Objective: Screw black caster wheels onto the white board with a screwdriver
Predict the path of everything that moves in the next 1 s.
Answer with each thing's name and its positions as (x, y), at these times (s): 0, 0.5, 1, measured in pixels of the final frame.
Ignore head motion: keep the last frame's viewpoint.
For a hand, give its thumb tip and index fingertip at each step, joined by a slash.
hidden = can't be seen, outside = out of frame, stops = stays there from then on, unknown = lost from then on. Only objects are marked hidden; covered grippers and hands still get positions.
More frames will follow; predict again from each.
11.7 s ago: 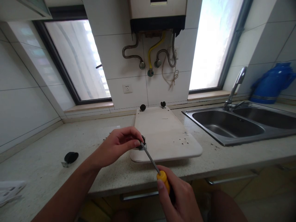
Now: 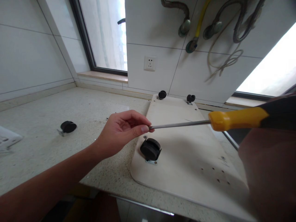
small dark screw: (151, 128) (156, 138) (164, 152)
left hand: (151, 129)/(149, 126) (152, 139)/(157, 127) (155, 157)/(157, 144)

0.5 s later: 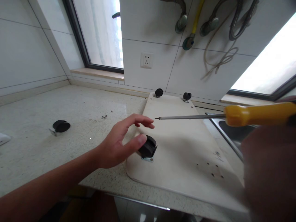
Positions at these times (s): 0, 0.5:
small dark screw: (152, 135) (159, 148)
left hand: (148, 136)/(153, 124) (151, 154)/(153, 141)

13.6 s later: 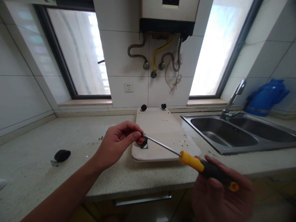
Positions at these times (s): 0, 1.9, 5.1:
yellow and black screwdriver: (189, 160) hidden (132, 127)
small dark screw: (143, 134) hidden (127, 135)
left hand: (144, 132)/(143, 132) (134, 141)/(142, 140) (134, 141)/(141, 140)

